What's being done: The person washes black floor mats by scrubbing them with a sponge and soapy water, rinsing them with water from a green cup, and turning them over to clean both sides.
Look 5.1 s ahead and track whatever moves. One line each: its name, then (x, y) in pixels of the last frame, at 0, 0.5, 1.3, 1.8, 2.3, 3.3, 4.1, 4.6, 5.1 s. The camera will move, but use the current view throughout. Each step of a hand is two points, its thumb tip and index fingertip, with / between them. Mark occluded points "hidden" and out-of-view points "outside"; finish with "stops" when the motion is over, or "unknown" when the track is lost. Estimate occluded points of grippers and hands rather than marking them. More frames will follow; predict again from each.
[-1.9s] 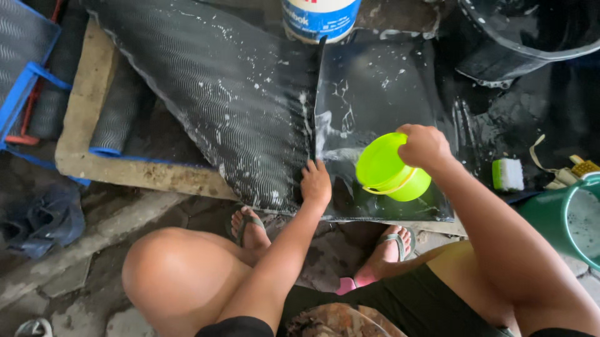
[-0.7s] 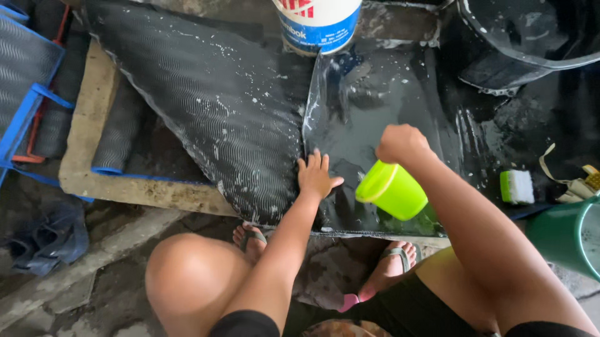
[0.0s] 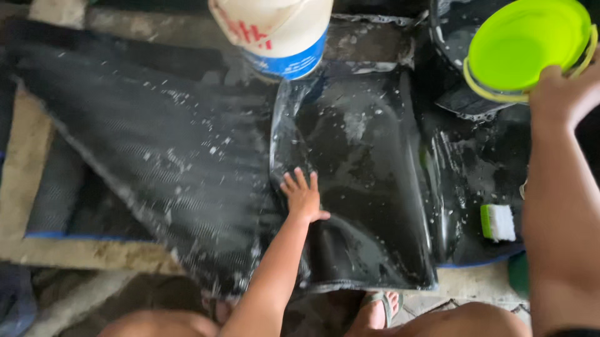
lime green plastic cup: (527, 49) (487, 62) (432, 238) (424, 230) (421, 228) outside (438, 190) (406, 185) (390, 181)
black wavy-textured floor mat: (246, 164) (246, 164) (246, 164) (240, 162) (242, 172) (293, 177) (275, 177) (252, 178) (216, 178)
left hand: (329, 215)/(312, 172) (328, 210)/(311, 171) (372, 231)/(352, 196) (309, 216)/(290, 196) (302, 225)/(299, 202) (441, 254)/(430, 221) (273, 217)/(247, 200) (220, 220)/(196, 202) (173, 211)/(138, 200)
right hand: (556, 74)/(586, 40) (502, 64)/(520, 37) (451, 200)/(442, 192) (442, 196)/(447, 202) (432, 190)/(438, 194) outside (476, 192)/(459, 154) (433, 181)/(423, 157) (421, 183)/(415, 155)

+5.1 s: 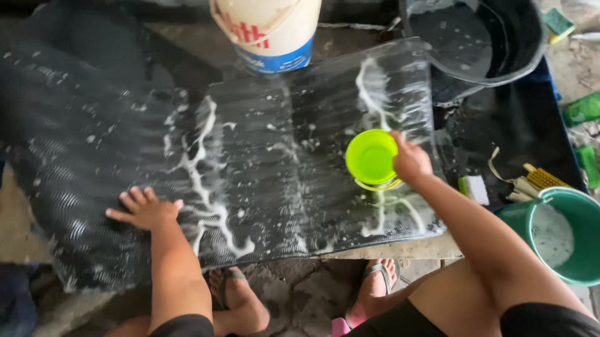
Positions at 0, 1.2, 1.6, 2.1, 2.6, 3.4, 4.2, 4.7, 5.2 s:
lime green plastic cup: (374, 159) (476, 55) (498, 33) (417, 182) (428, 199) (374, 218) (346, 219) (395, 217) (475, 103)
black wavy-textured floor mat: (216, 168) (237, 171) stops
left hand: (179, 198)/(147, 188) (374, 172)/(369, 129) (372, 171)/(367, 129) (367, 219)/(352, 198) (305, 217)/(291, 202) (310, 227)/(287, 209) (268, 219)/(251, 206) (318, 220)/(301, 201) (398, 242)/(384, 208)
right hand: (401, 159)/(394, 134) (486, 59)/(492, 43) (515, 46)/(534, 39) (429, 164)/(425, 148) (450, 188)/(446, 166) (388, 206)/(371, 183) (345, 193)/(347, 187) (391, 178)/(400, 180) (500, 118)/(509, 102)

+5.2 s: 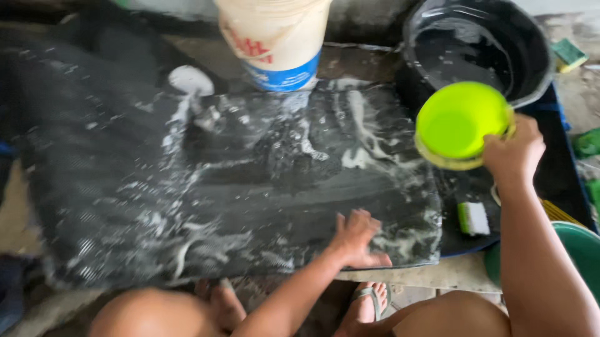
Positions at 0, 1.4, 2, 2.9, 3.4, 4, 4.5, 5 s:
lime green plastic cup: (463, 124) (466, 107) (332, 217) (373, 193) (415, 229) (432, 226) (452, 119) (477, 74)
left hand: (386, 261)/(374, 226) (356, 234)/(349, 213) (287, 202)/(277, 183) (349, 224)/(336, 201) (391, 233)/(387, 203) (368, 231)/(362, 199) (372, 206)/(357, 179) (380, 199)/(375, 161)
right hand: (488, 139)/(496, 124) (492, 119)/(495, 111) (342, 199)/(340, 188) (394, 175)/(397, 165) (420, 193)/(433, 201) (455, 193)/(461, 206) (485, 131)/(494, 122) (487, 81)/(501, 65)

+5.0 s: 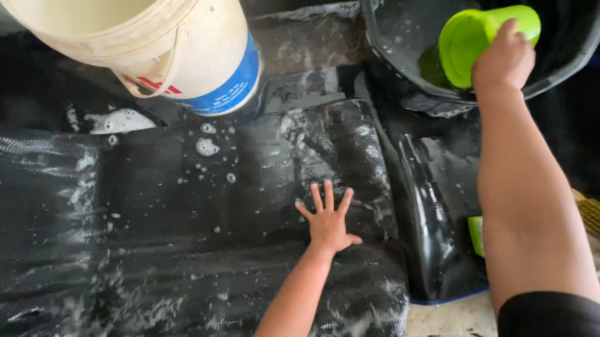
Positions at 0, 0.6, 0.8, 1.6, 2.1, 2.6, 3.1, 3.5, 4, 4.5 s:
lime green plastic cup: (480, 44) (499, 97) (427, 227) (381, 270) (278, 293) (347, 294) (393, 292) (429, 256) (490, 188) (472, 192)
black wavy-textured floor mat: (187, 234) (187, 234) (187, 234) (187, 234) (154, 254) (142, 266) (115, 279) (89, 333) (124, 294) (124, 294)
left hand: (362, 241)/(352, 189) (357, 244)/(347, 198) (346, 268)/(333, 230) (280, 335)/(257, 288) (261, 333)/(260, 307) outside/(358, 312) (381, 310)/(371, 274) outside/(364, 292) outside/(293, 289) (315, 327)/(303, 283)
right hand: (496, 54)/(515, 27) (529, 127)/(536, 99) (471, 228)/(460, 195) (380, 280)/(364, 239) (278, 306)/(242, 291) (344, 307)/(308, 288) (407, 318)/(365, 299) (415, 309)/(385, 289) (534, 234)/(549, 218) (502, 221)/(528, 200)

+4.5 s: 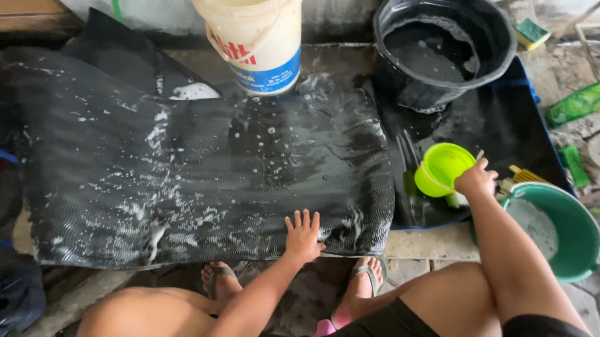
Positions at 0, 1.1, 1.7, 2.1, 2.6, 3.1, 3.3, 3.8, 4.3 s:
lime green plastic cup: (444, 169) (438, 142) stops
left hand: (323, 247)/(316, 213) (324, 242)/(315, 217) (253, 213)/(238, 207) (246, 203)/(237, 203) (261, 224)/(268, 206) (283, 217)/(252, 206) (292, 229)/(256, 209) (289, 233)/(259, 209) (286, 232)/(261, 209)
right hand: (464, 182)/(481, 168) (390, 203)/(398, 176) (296, 257)/(294, 212) (312, 210)/(312, 193) (315, 213)/(312, 184) (294, 198)/(327, 193) (283, 194)/(322, 194) (278, 210)/(318, 196) (288, 236)/(314, 201)

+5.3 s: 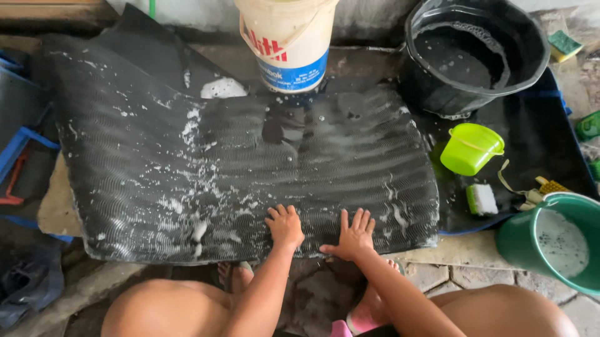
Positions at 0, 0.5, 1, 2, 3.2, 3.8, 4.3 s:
black wavy-textured floor mat: (239, 173) (239, 169) (243, 168) (242, 174) (255, 164) (252, 154) (249, 150)
left hand: (297, 232)/(288, 213) (300, 224)/(290, 214) (289, 201)/(285, 193) (322, 210)/(307, 189) (318, 183)/(314, 178) (323, 176)/(319, 159) (326, 156)/(310, 138)
right hand: (319, 251)/(345, 211) (321, 232)/(331, 210) (317, 189)/(347, 184) (322, 175)/(324, 178) (346, 105)/(350, 97) (327, 103)/(352, 103) (354, 128)/(363, 100)

